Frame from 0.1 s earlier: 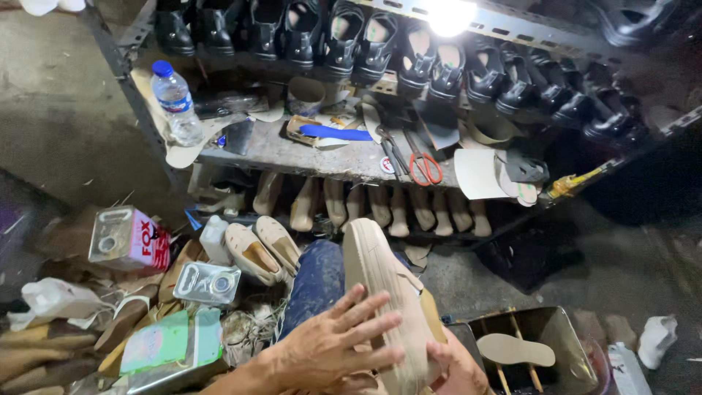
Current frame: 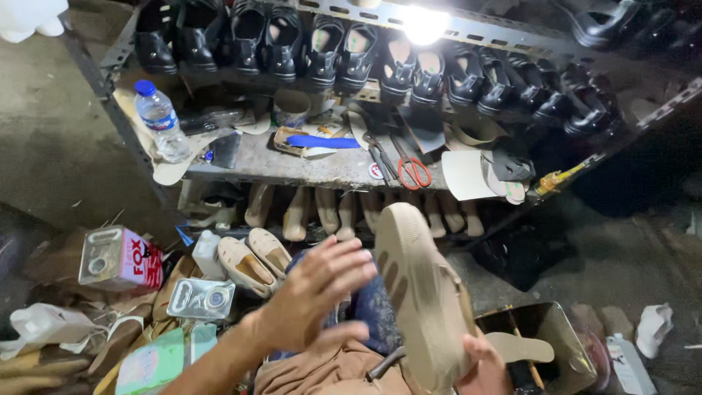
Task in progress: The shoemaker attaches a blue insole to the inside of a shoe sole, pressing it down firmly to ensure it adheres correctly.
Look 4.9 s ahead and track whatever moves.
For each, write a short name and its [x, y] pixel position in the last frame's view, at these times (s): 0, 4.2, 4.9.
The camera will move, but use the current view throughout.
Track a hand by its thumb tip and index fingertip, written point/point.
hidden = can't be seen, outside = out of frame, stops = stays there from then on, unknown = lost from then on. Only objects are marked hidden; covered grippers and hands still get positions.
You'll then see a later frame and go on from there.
left hand: [369, 337]/[375, 277] [359, 124]/[333, 113] [322, 305]/[302, 280]
right hand: [468, 345]/[453, 322] [472, 318]/[476, 301] [493, 373]/[496, 361]

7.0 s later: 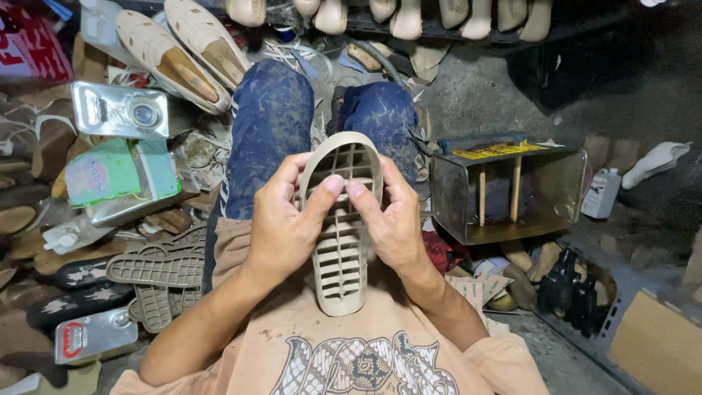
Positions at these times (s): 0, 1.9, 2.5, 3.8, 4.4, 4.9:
beige rubber sole with grid interior: [341, 223] [260, 156] [274, 162] [270, 156] [269, 160] [266, 150]
blue fabric strip: hidden hidden [262, 159] [247, 126] [204, 113] [258, 118]
left hand: [339, 186]/[331, 164] [202, 153]/[254, 122] [223, 141]/[255, 119] [225, 131]/[256, 108] [221, 132]/[262, 109] [215, 133]/[258, 113]
right hand: [360, 186]/[356, 162] outside [288, 139]/[302, 138] [279, 104]/[290, 104] [242, 90]/[239, 50] [301, 167]/[310, 116]

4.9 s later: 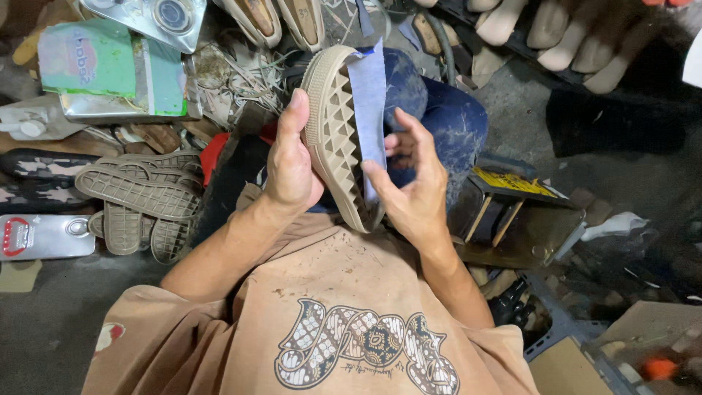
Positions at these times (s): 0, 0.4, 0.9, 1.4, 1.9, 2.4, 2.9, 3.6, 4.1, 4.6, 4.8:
beige rubber sole with grid interior: [340, 137] [337, 134] [340, 133] [330, 135] [299, 124] [276, 130] [220, 167] [342, 161] [385, 168] stops
blue fabric strip: [369, 118] [366, 115] [369, 115] [359, 114] [324, 99] [295, 115] [322, 123] [352, 131] [398, 149] stops
blue fabric strip: hidden hidden hidden hidden hidden [443, 95] [417, 103] [518, 127] [438, 187] [314, 200] [305, 210]
left hand: [295, 102]/[345, 91] [295, 96]/[340, 81] [299, 93]/[340, 77] [294, 88]/[325, 70] [231, 56]/[291, 37] [224, 66]/[296, 39] [164, 67]/[214, 55] [308, 142]/[319, 105] [454, 275]/[451, 220] [348, 225]/[349, 211] [360, 233]/[357, 216]
right hand: [368, 168]/[402, 118] [372, 178]/[390, 138] [379, 177]/[400, 144] [374, 198]/[385, 155] outside [493, 135]/[492, 132] [403, 126]/[403, 119] [514, 160]/[520, 145] [456, 232]/[446, 223] [418, 266]/[417, 242] [412, 266]/[383, 234]

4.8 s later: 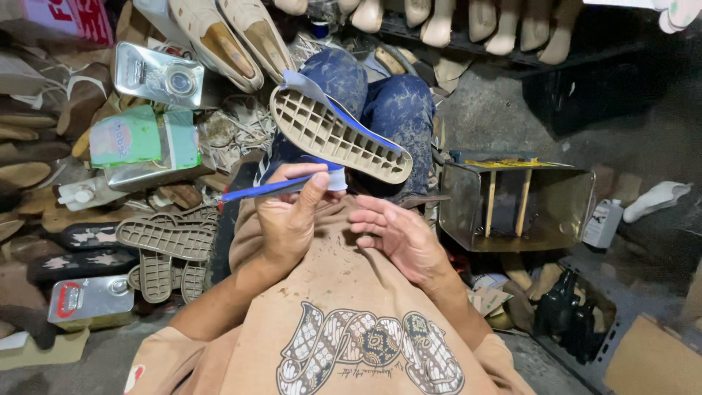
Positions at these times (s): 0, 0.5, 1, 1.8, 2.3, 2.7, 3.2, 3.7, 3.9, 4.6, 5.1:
blue fabric strip: [283, 185] [457, 220] [354, 190] [332, 153] [314, 142] [299, 140] [305, 144] [312, 150] [312, 150] [307, 148] [316, 155]
left hand: [323, 180]/[321, 172] [312, 198]/[285, 148] [280, 136]/[263, 107] [278, 127]/[264, 96] [276, 131]/[270, 111] [274, 129]/[270, 110] [286, 119]/[277, 110] [289, 115]/[280, 110] [290, 116]/[279, 109] [310, 141]/[276, 107] [295, 138]/[266, 95]
right hand: [389, 217]/[362, 202] [502, 186]/[488, 162] [359, 176]/[354, 183] [322, 149]/[324, 149] [299, 133]/[296, 127] [298, 138]/[288, 129] [294, 145]/[289, 129] [327, 157]/[319, 151] [332, 149]/[322, 149] [338, 159]/[315, 155] [331, 158]/[316, 154]

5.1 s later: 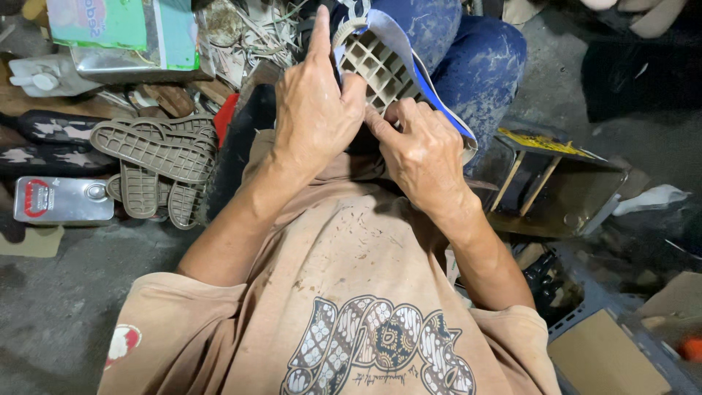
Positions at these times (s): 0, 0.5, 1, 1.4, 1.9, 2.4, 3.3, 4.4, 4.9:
beige rubber sole with grid interior: [397, 86] [395, 86] [395, 86] [396, 87] [398, 90] [401, 98] [402, 102] [397, 72] [416, 74]
blue fabric strip: [419, 70] [417, 74] [420, 66] [420, 67] [422, 71] [428, 79] [429, 81] [418, 56] [427, 51]
blue fabric strip: [362, 108] [372, 119] [372, 109] [372, 111] [372, 111] [382, 119] [382, 119] [373, 107] [384, 104]
left hand: [345, 83]/[316, 9] [355, 98]/[330, 30] [352, 99]/[334, 22] [353, 99]/[336, 22] [375, 114]/[321, 35] [374, 114]/[334, 37] [373, 113]/[339, 39] [375, 93]/[336, 11] [379, 98]/[343, 34]
right hand: [388, 124]/[369, 114] [399, 131]/[394, 95] [421, 141]/[419, 137] [422, 150]/[409, 143] [435, 161]/[427, 144] [441, 168]/[438, 161] [442, 186]/[458, 163] [404, 141]/[407, 144] [415, 134]/[412, 135]

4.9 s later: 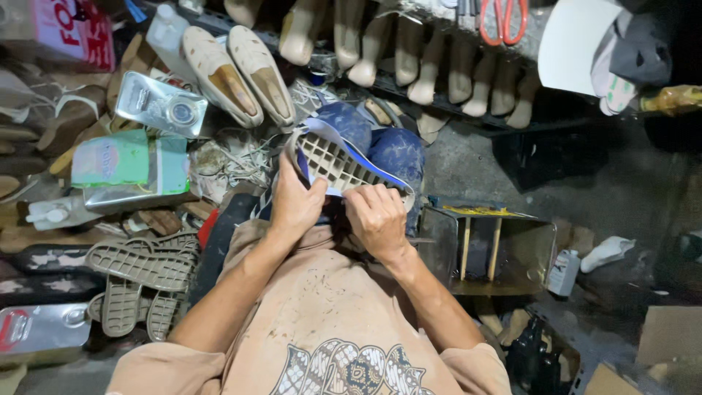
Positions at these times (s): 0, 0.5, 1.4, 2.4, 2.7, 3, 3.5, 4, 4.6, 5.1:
beige rubber sole with grid interior: [349, 167] [335, 177] [350, 206] [329, 168] [292, 146] [301, 144] [318, 161] [314, 164] [321, 165] [318, 151]
blue fabric strip: [353, 151] [343, 156] [359, 191] [336, 149] [313, 132] [326, 131] [344, 145] [335, 149] [346, 152] [350, 122]
blue fabric strip: [331, 191] [327, 200] [333, 222] [313, 188] [272, 164] [280, 156] [300, 172] [299, 178] [307, 195] [310, 198]
beige shoe upper on a last: [302, 31] [302, 31] [302, 28] [458, 245] [469, 239] [468, 214] [456, 213] [426, 176] [383, 197] [353, 190]
left hand: [322, 183]/[291, 147] [273, 144]/[235, 118] [307, 34]/[289, 32] [350, 207]/[349, 205] [319, 199]/[304, 176] [314, 166]/[309, 130] [319, 164]/[296, 131] [307, 127]/[283, 99] [306, 125]/[296, 107] [294, 110]/[302, 85]
right hand: [348, 201]/[346, 202] [356, 215]/[364, 182] [446, 221]/[448, 211] [470, 290]/[424, 235] [478, 279]/[432, 229] [474, 251]/[432, 211] [451, 236]/[421, 215] [450, 196]/[436, 181] [404, 229]/[398, 216] [370, 225]/[387, 192]

